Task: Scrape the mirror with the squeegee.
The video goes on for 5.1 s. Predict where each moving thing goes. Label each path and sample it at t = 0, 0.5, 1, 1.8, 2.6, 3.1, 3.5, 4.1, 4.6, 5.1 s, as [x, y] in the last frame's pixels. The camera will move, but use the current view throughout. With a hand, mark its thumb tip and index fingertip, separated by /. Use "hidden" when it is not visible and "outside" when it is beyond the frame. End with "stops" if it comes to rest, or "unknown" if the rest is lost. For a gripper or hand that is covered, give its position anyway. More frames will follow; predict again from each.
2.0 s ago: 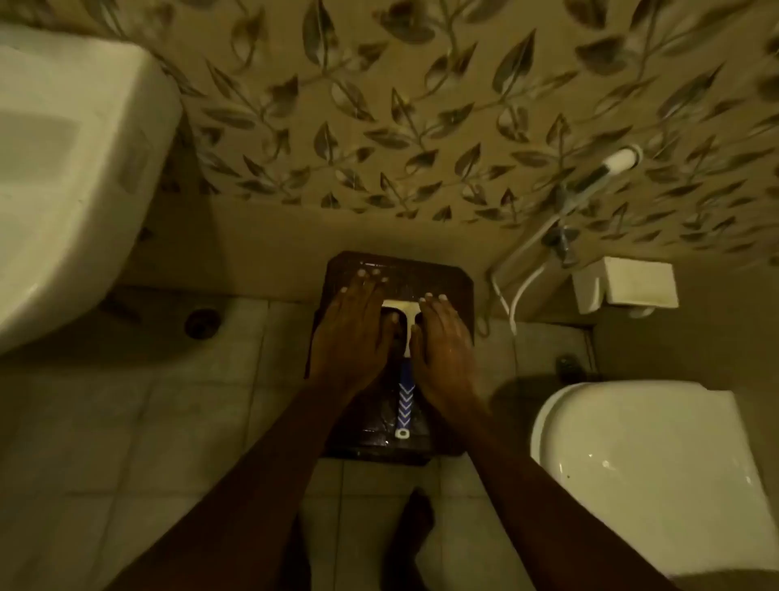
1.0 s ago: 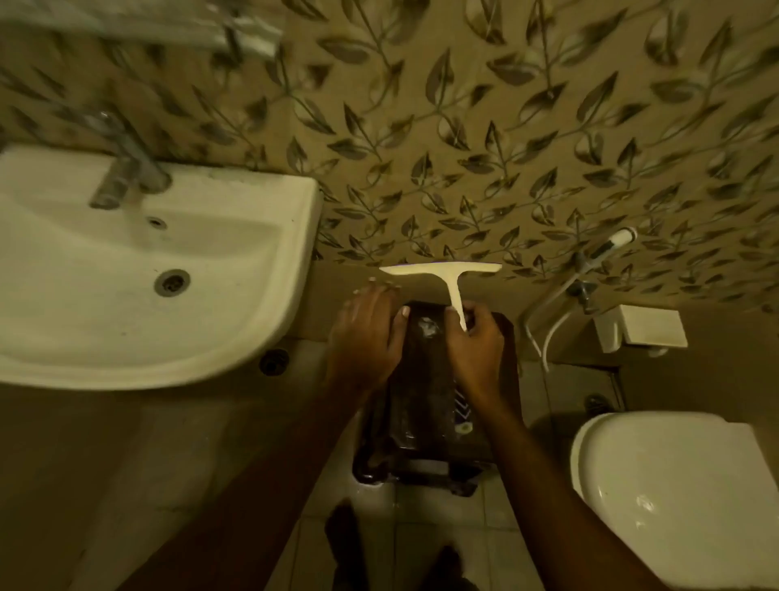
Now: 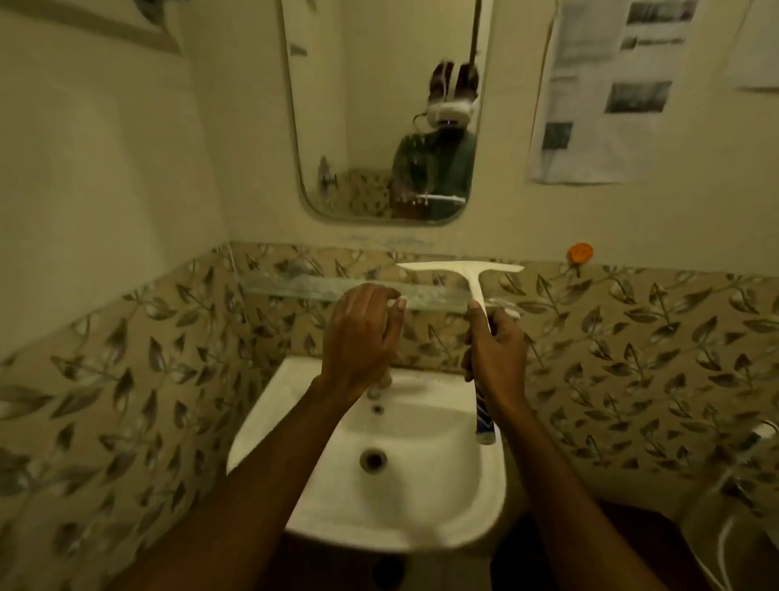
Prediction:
white squeegee with blue patterned handle: [482, 327] [438, 166] [422, 32] outside outside outside [418, 102] [425, 97] [428, 79] [414, 176]
left hand: [396, 300]/[392, 301] [331, 116]/[335, 113] [291, 17]/[290, 23] outside/[286, 33] [274, 4]/[285, 35] [273, 5]/[287, 38] [274, 7]/[287, 39] [275, 11]/[287, 45] [280, 39]/[288, 66] [282, 65]/[290, 90]
right hand: [477, 303]/[470, 331] [441, 155]/[436, 169] [433, 5]/[436, 28] outside outside outside [430, 80]/[428, 113] [438, 69]/[436, 105] [441, 42]/[440, 80] [428, 161]/[421, 187]

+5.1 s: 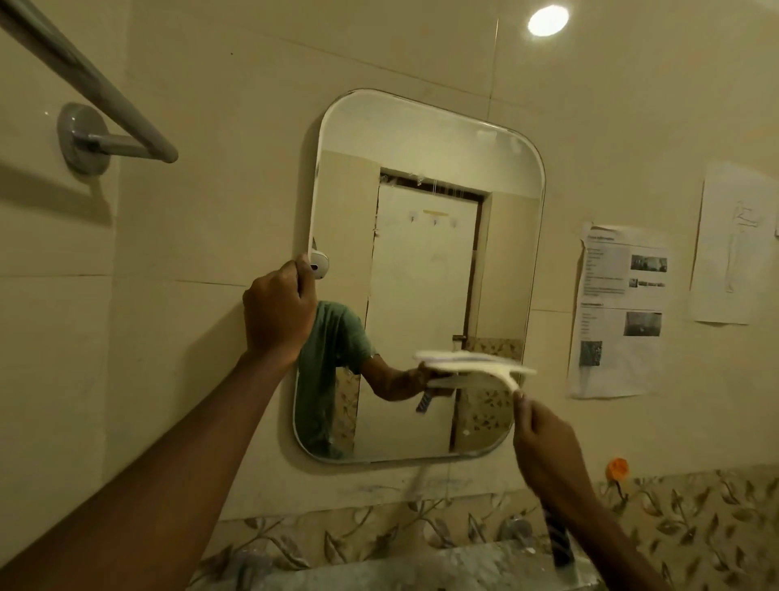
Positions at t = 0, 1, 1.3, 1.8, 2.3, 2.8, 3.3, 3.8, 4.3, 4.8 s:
white squeegee with blue patterned handle: [528, 429] [516, 481] [525, 467] [512, 536] [531, 263] [501, 211] [520, 166] [514, 225] [472, 357] [474, 381]
left hand: [300, 259]/[300, 288] [301, 259]/[300, 282] [301, 258]/[300, 281] [303, 259]/[299, 277] [295, 156]/[300, 187] [309, 161]/[310, 171] [310, 161]/[309, 168] [311, 161]/[308, 175] [308, 192]/[305, 207] [304, 247]/[298, 257]
right hand: [513, 396]/[501, 427] [506, 461]/[498, 495] [513, 440]/[508, 475] [502, 504]/[495, 539] [521, 221]/[509, 259] [492, 157]/[480, 201] [502, 113]/[500, 148] [490, 172]/[491, 215] [459, 311]/[446, 356] [462, 339]/[450, 378]

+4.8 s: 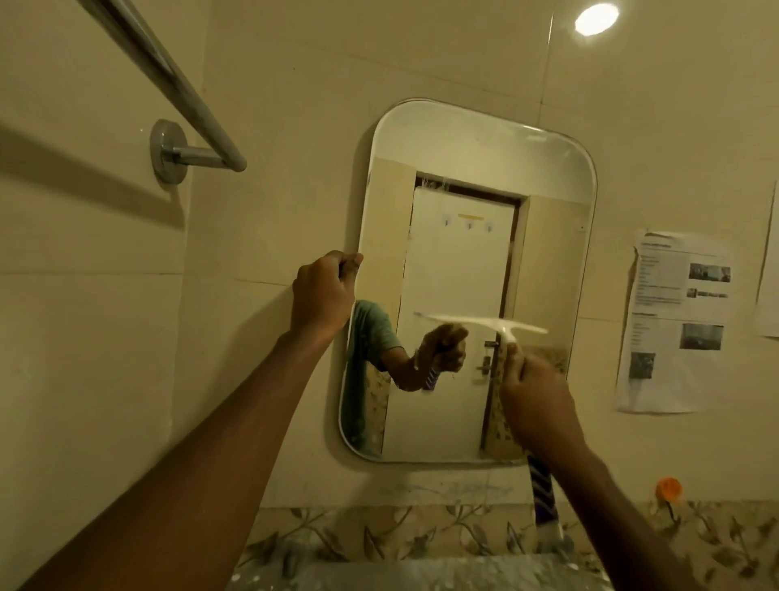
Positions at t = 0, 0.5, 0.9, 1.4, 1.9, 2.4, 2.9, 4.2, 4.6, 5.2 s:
white squeegee with blue patterned handle: [521, 388] [533, 381] [512, 505] [497, 529] [508, 503] [502, 560] [526, 331] [481, 263] [480, 279] [445, 369]
left hand: [354, 251]/[347, 260] [352, 291]/[342, 305] [348, 305]/[341, 319] [348, 311]/[340, 322] [348, 311]/[341, 324] [349, 311]/[341, 327] [350, 220]/[355, 249] [329, 177]/[364, 226] [326, 177]/[362, 226] [355, 252]/[356, 262]
right hand: [509, 345]/[496, 383] [522, 336]/[508, 374] [497, 462]/[488, 504] [487, 490]/[475, 523] [499, 473]/[485, 505] [492, 517]/[481, 555] [521, 290]/[503, 329] [465, 219]/[457, 251] [465, 220]/[452, 261] [434, 320]/[424, 353]

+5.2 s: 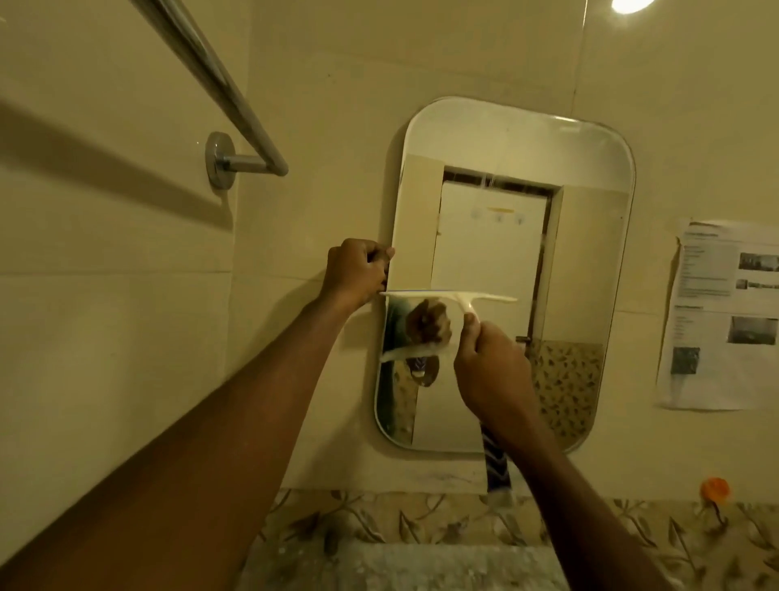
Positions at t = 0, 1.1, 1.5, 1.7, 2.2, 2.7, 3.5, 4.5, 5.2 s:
white squeegee with blue patterned handle: [478, 361] [462, 534] [476, 505] [499, 509] [557, 242] [554, 251] [614, 165] [641, 184] [593, 174]
left hand: [389, 249]/[389, 259] [385, 298]/[382, 303] [385, 299]/[382, 303] [387, 298]/[384, 306] [407, 162]/[398, 164] [404, 141]/[403, 154] stops
right hand: [467, 313]/[457, 346] [447, 505]/[445, 537] [459, 483]/[455, 512] [484, 488]/[478, 509] [540, 199]/[538, 207] [539, 210]/[531, 235] [596, 115]/[592, 142] [619, 126]/[614, 165] [568, 124]/[558, 133]

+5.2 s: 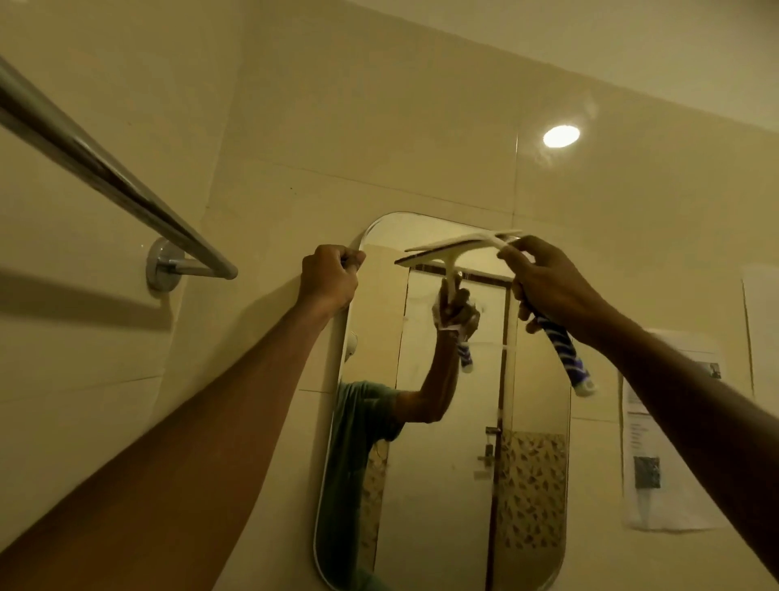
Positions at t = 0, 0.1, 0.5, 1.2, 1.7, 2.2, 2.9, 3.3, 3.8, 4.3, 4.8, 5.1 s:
white squeegee with blue patterned handle: [532, 290] [521, 271] [580, 341] [610, 365] [588, 396] [566, 365] [482, 415] [469, 315] [469, 299] [514, 303] [562, 323] [554, 414]
left hand: [358, 251]/[356, 257] [360, 250]/[356, 257] [359, 250]/[356, 256] [359, 249]/[357, 260] [361, 248]/[357, 258] [360, 250]/[357, 264] [344, 244]/[352, 276] [327, 233]/[359, 264] [317, 227]/[358, 265] [357, 255]/[351, 283] stops
right hand: [505, 246]/[498, 252] [488, 234]/[484, 245] [554, 325]/[570, 364] [580, 334]/[585, 371] [563, 356]/[558, 387] [543, 321]/[539, 361] [457, 366]/[452, 403] [453, 276]/[449, 304] [451, 252]/[446, 285] [499, 249]/[490, 283] [539, 273]/[536, 312] [530, 365]/[525, 404]

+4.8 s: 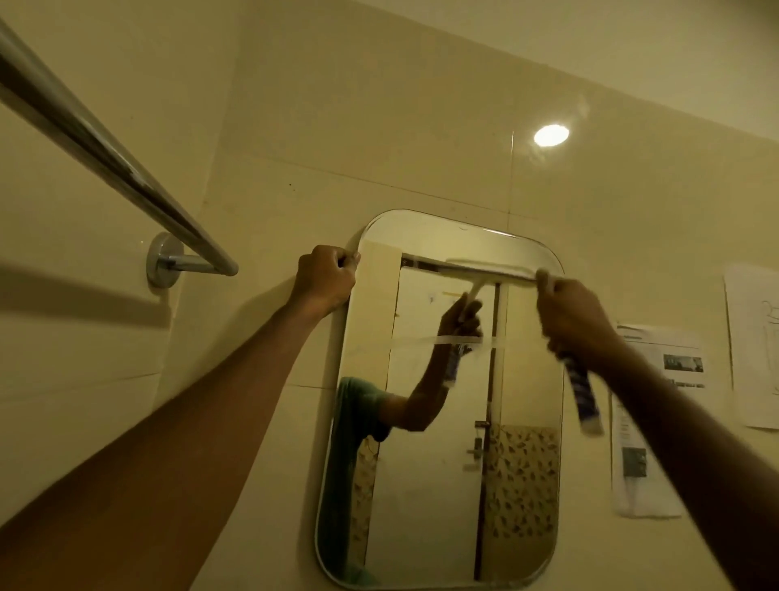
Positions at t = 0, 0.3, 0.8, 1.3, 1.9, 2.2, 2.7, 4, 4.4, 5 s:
white squeegee with blue patterned handle: [557, 319] [549, 407] [526, 338] [592, 343] [580, 372] [568, 494] [562, 502] [439, 488] [444, 520] [513, 544]
left hand: [357, 252]/[351, 275] [355, 252]/[352, 274] [353, 253]/[356, 272] [353, 272]/[347, 301] [350, 294]/[340, 326] [350, 300]/[341, 331] [350, 300]/[339, 335] [329, 284]/[349, 322] [336, 308]/[342, 339] [341, 346]/[336, 368]
right hand: [535, 271]/[532, 309] [526, 360]/[521, 398] [502, 292]/[500, 325] [568, 294]/[564, 328] [564, 321]/[553, 356] [547, 445]/[534, 484] [540, 451]/[528, 492] [414, 427]/[406, 468] [426, 473]/[414, 512] [497, 495]/[484, 541]

